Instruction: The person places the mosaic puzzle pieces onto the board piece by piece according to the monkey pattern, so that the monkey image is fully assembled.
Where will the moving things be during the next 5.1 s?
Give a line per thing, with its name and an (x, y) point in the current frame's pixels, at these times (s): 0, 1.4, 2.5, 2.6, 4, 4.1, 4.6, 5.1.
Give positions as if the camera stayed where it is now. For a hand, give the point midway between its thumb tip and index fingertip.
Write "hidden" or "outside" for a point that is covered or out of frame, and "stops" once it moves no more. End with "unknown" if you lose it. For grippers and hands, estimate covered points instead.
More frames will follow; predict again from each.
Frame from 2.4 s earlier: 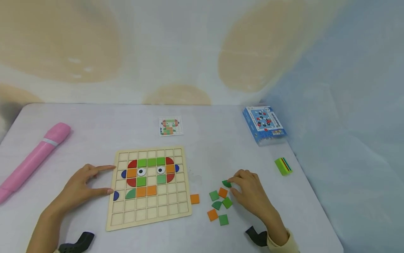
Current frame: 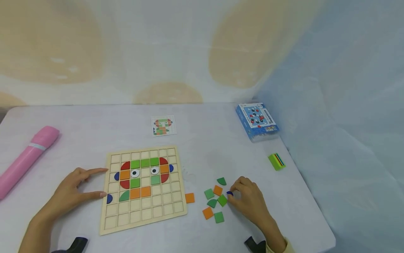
blue semicircle tile: (230, 193) (115, 207) (109, 210) stops
right hand: (230, 195) (116, 208) (114, 210) (115, 208) (182, 190) (189, 190) (216, 195) (224, 202)

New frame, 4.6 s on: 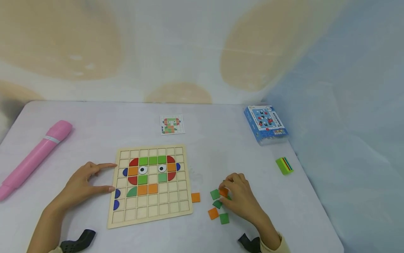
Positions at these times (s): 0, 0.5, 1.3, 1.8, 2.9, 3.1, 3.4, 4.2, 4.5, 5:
lime green square tile: (228, 202) (229, 201) (200, 193) (137, 201) (131, 203) stops
green square tile: (215, 194) (215, 194) (215, 194) (215, 194) (215, 194) (215, 194) (215, 194) (216, 195) (215, 195) (188, 193)
right hand: (221, 196) (229, 204) (201, 196) (141, 203) (137, 205) (155, 198) (197, 188) (217, 197) (218, 197) (189, 193)

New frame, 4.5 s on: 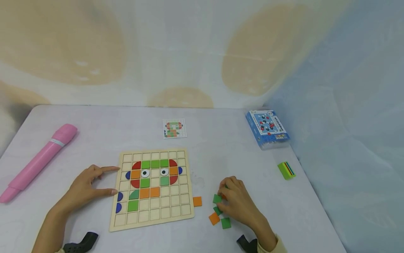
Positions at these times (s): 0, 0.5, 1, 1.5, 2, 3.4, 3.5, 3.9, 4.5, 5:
green square tile: (217, 199) (189, 196) (149, 204) (143, 205) stops
orange square tile: (198, 202) (198, 202) (198, 202) (198, 202) (198, 202) (193, 198) (185, 198) (158, 202) stops
right hand: (219, 201) (191, 197) (153, 204) (145, 204) (147, 205) (194, 199) (187, 198) (161, 203) (156, 203) (166, 202)

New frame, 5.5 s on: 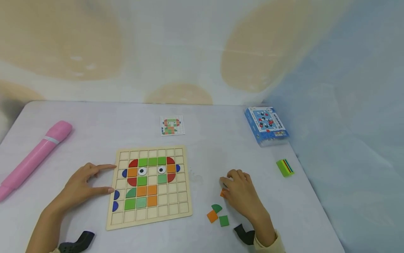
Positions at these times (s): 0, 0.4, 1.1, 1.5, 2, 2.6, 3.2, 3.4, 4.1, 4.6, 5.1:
green quarter-circle tile: (227, 184) (228, 183) (232, 181) (232, 180) (231, 181) (227, 182) (177, 194) (164, 199) stops
right hand: (223, 187) (231, 185) (234, 183) (233, 181) (233, 183) (228, 182) (178, 193) (166, 198) (166, 200) (167, 201) (212, 192)

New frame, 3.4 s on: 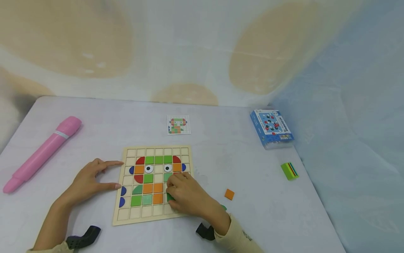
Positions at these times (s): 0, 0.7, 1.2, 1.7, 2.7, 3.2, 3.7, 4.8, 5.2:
green quarter-circle tile: (224, 207) (224, 207) (224, 207) (224, 207) (222, 206) (225, 205) (225, 204) (144, 208) (124, 214)
right hand: (171, 196) (172, 198) (173, 199) (217, 192) (224, 208) (224, 208) (226, 207) (146, 211) (123, 215)

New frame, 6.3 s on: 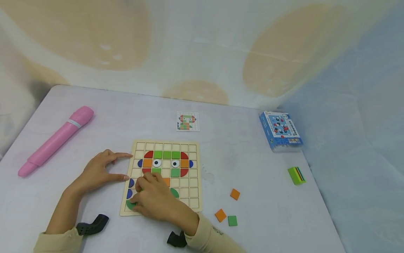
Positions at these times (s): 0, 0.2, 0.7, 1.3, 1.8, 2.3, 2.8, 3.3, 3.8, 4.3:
orange square tile: (235, 194) (235, 194) (235, 194) (235, 194) (234, 194) (185, 198) (143, 205) stops
right hand: (132, 205) (134, 205) (168, 201) (237, 197) (235, 196) (186, 199) (147, 206) (144, 207) (198, 204) (230, 217)

